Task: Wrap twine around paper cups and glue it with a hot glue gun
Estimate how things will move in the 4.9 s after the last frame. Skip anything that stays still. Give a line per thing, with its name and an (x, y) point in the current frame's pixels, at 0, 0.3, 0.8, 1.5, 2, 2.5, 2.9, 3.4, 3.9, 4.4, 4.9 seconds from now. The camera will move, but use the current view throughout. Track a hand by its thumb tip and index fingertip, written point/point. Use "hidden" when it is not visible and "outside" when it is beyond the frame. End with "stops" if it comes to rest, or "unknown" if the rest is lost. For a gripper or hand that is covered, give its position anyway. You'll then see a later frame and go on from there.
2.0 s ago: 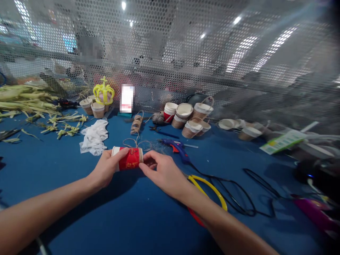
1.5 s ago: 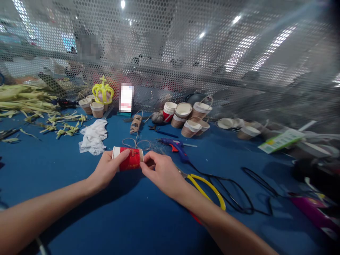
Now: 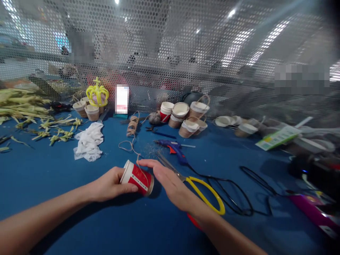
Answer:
red paper cup: (138, 178) (134, 182) (131, 174) (131, 168) (130, 165) (130, 164) (129, 164) (129, 164) (130, 166) stops
blue hot glue gun: (174, 147) (174, 147) (175, 146) (179, 151) (172, 172) (171, 176) (171, 178) (170, 181) (171, 179) (174, 177) (174, 173)
strand of jute twine: (138, 157) (133, 159) (129, 151) (129, 149) stops
left hand: (140, 188)/(144, 189) (139, 175)/(139, 186) (135, 166)/(136, 173) (134, 161)/(133, 167) (132, 156)/(132, 161) (132, 155)/(133, 161) (131, 155)/(132, 160) (132, 155)/(131, 160) (132, 158)/(132, 164) (133, 161)/(133, 168) (133, 163)/(134, 169)
right hand: (153, 167)/(139, 164) (146, 176)/(134, 167) (170, 146)/(168, 144) (171, 161)/(173, 166) (165, 178)/(170, 185) (166, 179)/(169, 184) (166, 181)/(167, 185) (168, 182)/(166, 186) (167, 180)/(167, 183) (171, 181)/(166, 184) (167, 176)/(165, 176)

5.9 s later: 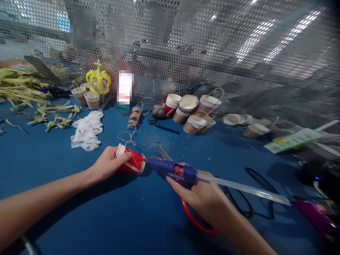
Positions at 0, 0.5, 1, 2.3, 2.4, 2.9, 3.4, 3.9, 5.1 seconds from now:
red paper cup: (131, 159) (130, 160) (130, 159) (129, 159) (129, 159) (130, 160) (131, 162) (131, 162) (133, 172)
blue hot glue gun: (176, 171) (175, 176) (171, 182) (170, 182) (170, 183) (175, 177) (175, 172) (177, 160) (178, 147)
left hand: (133, 154)/(133, 162) (134, 152)/(133, 160) (132, 152)/(130, 160) (132, 149)/(131, 156) (131, 149)/(132, 156) (132, 154)/(131, 161) (133, 157)/(134, 165) (133, 158)/(135, 165) (134, 171)/(126, 182)
right hand: (170, 175)/(170, 178) (172, 180)/(168, 184) (169, 184)/(170, 190) (172, 184)/(169, 188) (171, 186)/(167, 189) (173, 180)/(172, 185) (169, 176)/(172, 180) (167, 168)/(175, 179) (123, 154)/(117, 151)

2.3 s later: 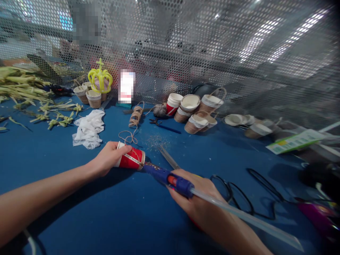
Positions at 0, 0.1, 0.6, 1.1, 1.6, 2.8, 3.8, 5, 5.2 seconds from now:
red paper cup: (130, 157) (130, 157) (132, 159) (132, 160) (132, 161) (134, 170) (133, 175) stops
blue hot glue gun: (171, 181) (171, 181) (176, 175) (176, 170) (178, 159) (177, 142) stops
strand of jute twine: (129, 138) (129, 138) (129, 139) (129, 139) (129, 139) (127, 143) (153, 151) stops
left hand: (133, 147)/(133, 154) (133, 147)/(133, 154) (134, 153)/(132, 160) (134, 156)/(135, 164) (134, 157)/(136, 164) (135, 169)/(127, 180) (138, 163)/(132, 170) (137, 164)/(133, 171) (138, 165)/(133, 173)
right hand: (172, 183)/(169, 186) (172, 185)/(168, 187) (174, 179)/(173, 184) (170, 175)/(173, 179) (168, 167)/(176, 178) (124, 152)/(119, 149) (153, 140)/(151, 144) (155, 140)/(154, 146) (153, 142)/(153, 148)

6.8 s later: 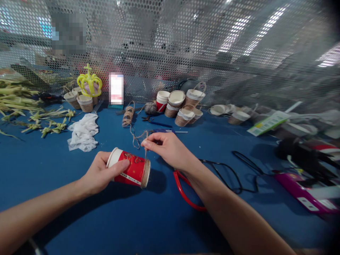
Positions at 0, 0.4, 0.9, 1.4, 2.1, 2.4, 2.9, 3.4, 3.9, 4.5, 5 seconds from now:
red paper cup: (130, 169) (129, 168) (127, 166) (127, 162) (125, 152) (124, 150) (124, 150) (126, 151) (126, 152) (124, 152) (127, 158)
strand of jute twine: (146, 147) (144, 148) (143, 148) (140, 145) (140, 140) (135, 140) (135, 139) (137, 140) (137, 142) (137, 144) (130, 147)
left hand: (131, 161)/(131, 168) (128, 162)/(129, 170) (129, 161)/(130, 167) (128, 151)/(125, 158) (126, 144)/(126, 146) (124, 145)/(129, 145) (125, 149)/(129, 148) (126, 153)/(130, 156) (126, 149)/(132, 151) (129, 148)/(132, 148) (131, 153)/(132, 159)
right hand: (143, 142)/(142, 148) (142, 146)/(141, 151) (141, 148)/(142, 153) (140, 147)/(140, 154) (145, 141)/(145, 149) (140, 150)/(139, 153) (141, 151)/(142, 156) (142, 149)/(142, 154) (141, 149)/(143, 154) (142, 143)/(142, 148) (136, 147)/(130, 151)

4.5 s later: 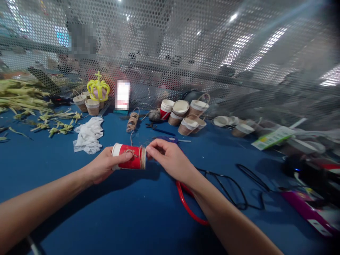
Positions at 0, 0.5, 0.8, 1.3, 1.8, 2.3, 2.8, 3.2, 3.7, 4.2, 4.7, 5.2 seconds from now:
red paper cup: (129, 157) (131, 163) (130, 166) (127, 161) (126, 160) stops
blue hot glue gun: (171, 140) (171, 140) (171, 140) (171, 140) (172, 143) (170, 158) (168, 163) (166, 165) (166, 170) stops
strand of jute twine: (141, 149) (135, 153) (131, 151) (131, 149) (132, 147) stops
left hand: (134, 153)/(137, 153) (136, 159)/(136, 164) (136, 159)/(131, 166) (132, 152)/(132, 157) (131, 152)/(131, 158) (132, 152)/(128, 159) (132, 151)/(132, 158) stops
right hand: (146, 149)/(146, 154) (141, 152)/(134, 157) (138, 152)/(131, 159) (179, 136)/(176, 138) (177, 147)/(176, 145) (161, 170)/(159, 166) (162, 171)/(164, 177) (162, 173)/(161, 176) (163, 175)/(160, 175) (164, 178)/(162, 180) stops

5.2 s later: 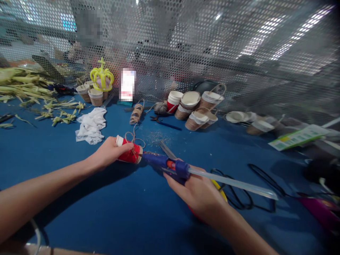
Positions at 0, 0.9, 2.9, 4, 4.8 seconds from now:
blue hot glue gun: (169, 166) (170, 158) (171, 166) (169, 167) (172, 161)
left hand: (134, 146)/(135, 152) (134, 148)/(130, 156) (136, 147)/(136, 153) stops
right hand: (168, 171)/(165, 174) (167, 164)/(164, 167) (168, 172)/(167, 174) (168, 174)/(165, 173) (168, 169)/(171, 177)

